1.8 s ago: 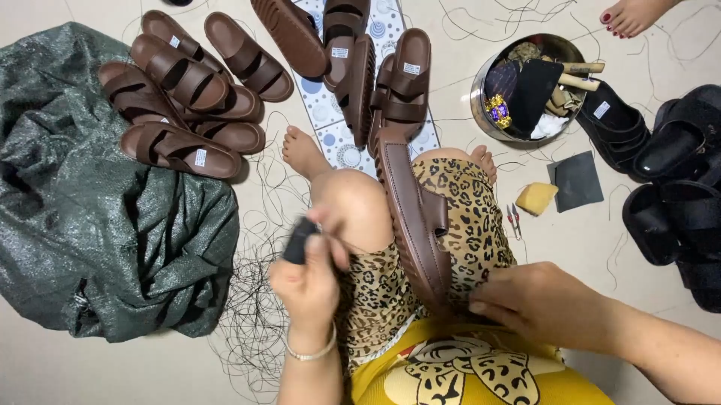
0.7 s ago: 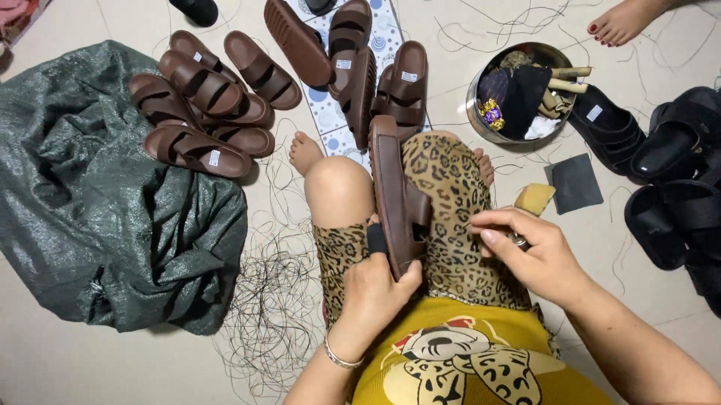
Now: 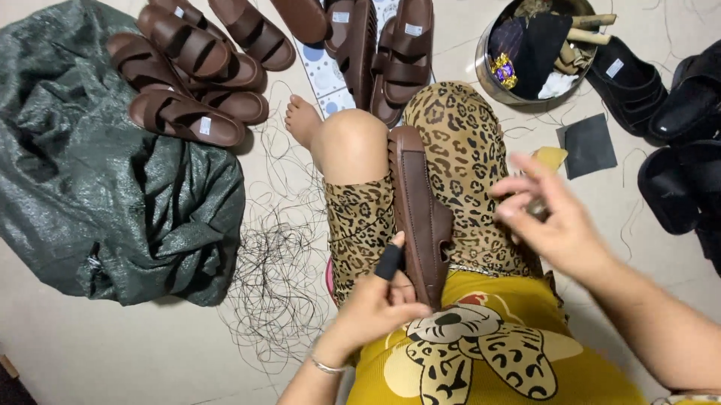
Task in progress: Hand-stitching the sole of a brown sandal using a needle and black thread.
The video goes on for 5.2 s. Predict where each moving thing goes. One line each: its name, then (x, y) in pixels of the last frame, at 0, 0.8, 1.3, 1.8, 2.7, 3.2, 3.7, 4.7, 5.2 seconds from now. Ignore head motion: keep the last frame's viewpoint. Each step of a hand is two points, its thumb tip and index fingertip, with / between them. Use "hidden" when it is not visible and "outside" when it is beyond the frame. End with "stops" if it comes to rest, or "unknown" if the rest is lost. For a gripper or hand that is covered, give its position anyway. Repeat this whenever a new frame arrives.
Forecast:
wooden-handled stitching awl: (532, 206) (470, 271) (465, 273) (443, 270) (565, 259) (502, 260) (495, 270) (482, 287) (499, 277)
black stitching thread: hidden hidden hidden (406, 276) (489, 272) (465, 262) (454, 269) (452, 277) (458, 268)
left hand: (430, 312)/(402, 230) (431, 302)/(402, 219) (439, 299)/(406, 218) (416, 281)/(398, 262) (426, 286)/(394, 227) (452, 297)/(400, 209) (397, 278)/(399, 262) (393, 274)/(392, 253) (404, 276)/(404, 257)
right hand: (504, 209)/(509, 154) (486, 293)/(446, 273) (483, 286)/(446, 270) (438, 280)/(432, 259) (554, 273)/(514, 244) (479, 281)/(476, 275) (467, 283)/(472, 292) (457, 287)/(469, 294) (476, 283)/(485, 299)

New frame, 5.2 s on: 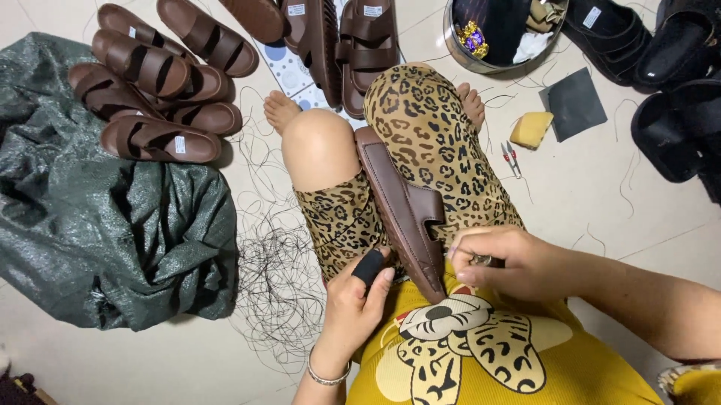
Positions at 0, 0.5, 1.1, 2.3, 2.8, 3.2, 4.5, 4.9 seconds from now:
wooden-handled stitching awl: (482, 261) (494, 252) (515, 253) (593, 143) hidden hidden (425, 255) (435, 254)
black stitching thread: (442, 256) (444, 252) (453, 246) (478, 227) (445, 259) (443, 241) (387, 265) (403, 260)
left hand: (390, 272)/(389, 251) (372, 272)/(377, 256) (351, 267)/(333, 237) (385, 287)/(360, 311) (296, 192)/(292, 188) (252, 194)/(271, 195) (385, 261)/(365, 248) (402, 274)/(403, 266)
right hand: (458, 272)/(472, 284) (466, 264)/(481, 280) (491, 279)/(494, 280) (587, 115)/(575, 126) (472, 283)/(472, 284) (461, 206)/(465, 232) (425, 263)/(411, 243) (460, 271)/(422, 239)

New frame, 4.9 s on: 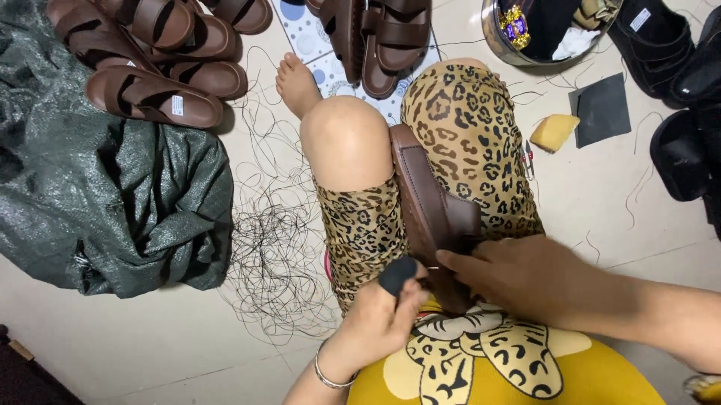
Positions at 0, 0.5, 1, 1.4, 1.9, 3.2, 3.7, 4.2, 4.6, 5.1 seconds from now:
brown sandal: (434, 214) (431, 225) (431, 225) (431, 225) (431, 225) (431, 225) (431, 220) (419, 214) (426, 219) (433, 218)
wooden-handled stitching awl: (456, 270) (524, 276) hidden hidden hidden (486, 254) (469, 256) (453, 259) (441, 262) (518, 255)
black stitching thread: (426, 277) (469, 261) (464, 264) (498, 241) (495, 239) (384, 259) (389, 262) (396, 265) (401, 268) (466, 258)
left hand: (423, 292)/(425, 282) (349, 271)/(345, 261) (393, 279)/(395, 261) (385, 293)/(347, 310) (379, 293)/(338, 311) (364, 250)/(339, 221) (437, 294)/(403, 218) (434, 291)/(389, 216) (382, 274)/(390, 286) (342, 263)/(340, 248)
right hand: (479, 290)/(445, 253) (507, 295)/(524, 312) (500, 280)/(465, 266) (577, 183)/(578, 180) (578, 190)/(592, 172) (520, 281)/(457, 250) (495, 286)/(447, 257) (452, 276)/(425, 257) (447, 269)/(430, 244) (513, 280)/(482, 245)

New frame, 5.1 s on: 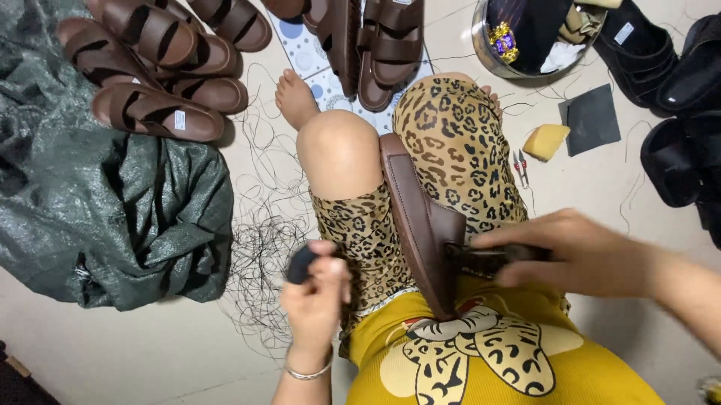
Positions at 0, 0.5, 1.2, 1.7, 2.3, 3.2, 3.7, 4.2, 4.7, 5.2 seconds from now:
brown sandal: (424, 225) (424, 225) (424, 225) (424, 225) (424, 225) (414, 242) (422, 232) (410, 223) (410, 211) (416, 211)
wooden-handled stitching awl: (507, 255) (479, 248) (434, 295) (545, 205) (492, 204) (464, 268) (503, 247) (458, 262) (463, 255) (435, 257)
black stitching thread: (456, 259) (436, 264) (397, 299) (462, 249) (448, 244) hidden hidden hidden hidden (393, 268)
left hand: (335, 266)/(334, 252) (450, 283)/(437, 289) (379, 346)/(383, 346) (387, 294)/(416, 286) (270, 196)/(293, 200) (424, 274)/(376, 225) (450, 288)/(394, 228) (414, 294)/(380, 208) (426, 286)/(384, 199) (371, 292)/(380, 295)
right hand: (503, 280)/(473, 246) (446, 270)/(445, 278) (419, 296)/(405, 297) (509, 214)/(497, 186) (474, 196)/(485, 242) (447, 278)/(432, 229) (474, 252)/(456, 215) (466, 275)/(431, 258) (480, 279)/(439, 253) (441, 265)/(431, 251)

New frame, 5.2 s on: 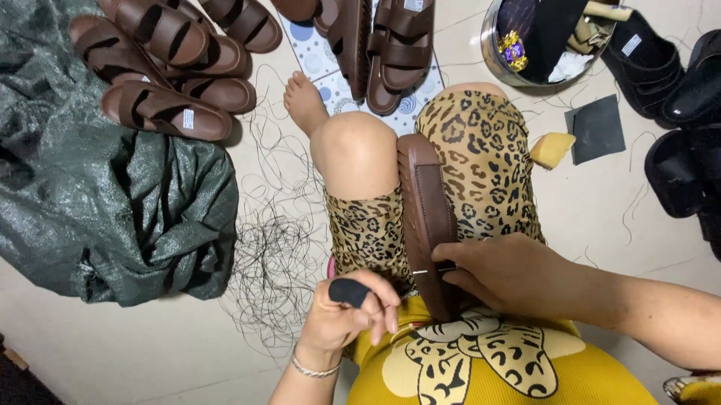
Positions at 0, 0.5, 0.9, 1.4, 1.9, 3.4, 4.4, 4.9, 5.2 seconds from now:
wooden-handled stitching awl: (444, 268) (539, 263) (505, 256) hidden hidden (467, 259) (523, 255) (519, 258) (517, 260)
black stitching thread: (406, 281) (468, 266) (452, 267) (439, 262) (467, 276) hidden (410, 263) (464, 280) (423, 290)
left hand: (384, 304)/(392, 307) (361, 268)/(356, 249) (451, 308)/(440, 319) (362, 309)/(387, 302) (379, 248)/(387, 227) (433, 289)/(402, 215) (390, 271)/(384, 261) (463, 304)/(439, 312) (407, 326)/(411, 330)
right hand: (449, 277)/(439, 262) (519, 286)/(489, 252) (468, 266)/(461, 279) (489, 233)/(491, 253) (487, 296)/(467, 273) (478, 284)/(440, 259) (504, 281)/(482, 256) (465, 267)/(454, 280) (449, 267)/(442, 267)

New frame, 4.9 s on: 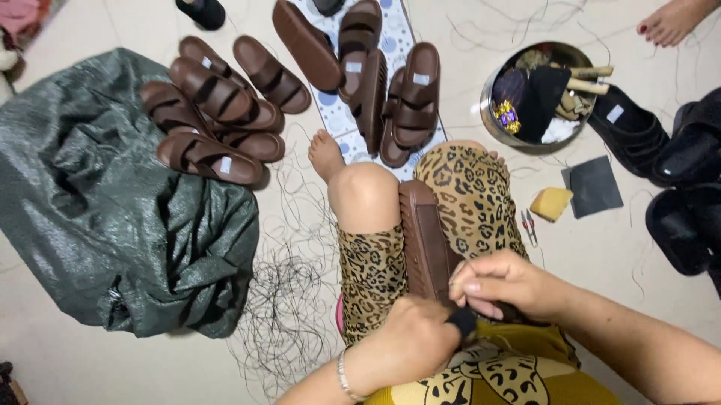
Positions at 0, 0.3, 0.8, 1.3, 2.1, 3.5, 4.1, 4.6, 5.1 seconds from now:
wooden-handled stitching awl: (510, 287) (509, 289) (506, 292) (491, 240) (466, 288) (501, 279) hidden hidden hidden
black stitching thread: (462, 306) (423, 309) (451, 289) (454, 272) hidden (465, 282) (466, 285) (472, 274) (475, 287)
left hand: (462, 332)/(440, 339) (406, 332)/(410, 341) (399, 286)/(424, 282) (315, 209)/(336, 218) (435, 316)/(401, 230) (374, 269)/(359, 248) (462, 308)/(456, 318) (392, 288)/(384, 282) (367, 224)/(368, 210)
right hand: (461, 291)/(451, 302) (448, 293)/(441, 293) (488, 305)/(468, 276) (477, 252)/(479, 277) (495, 314)/(444, 285) (472, 296)/(471, 299) (478, 276)/(460, 284) (577, 183)/(578, 174) (487, 312)/(479, 309)

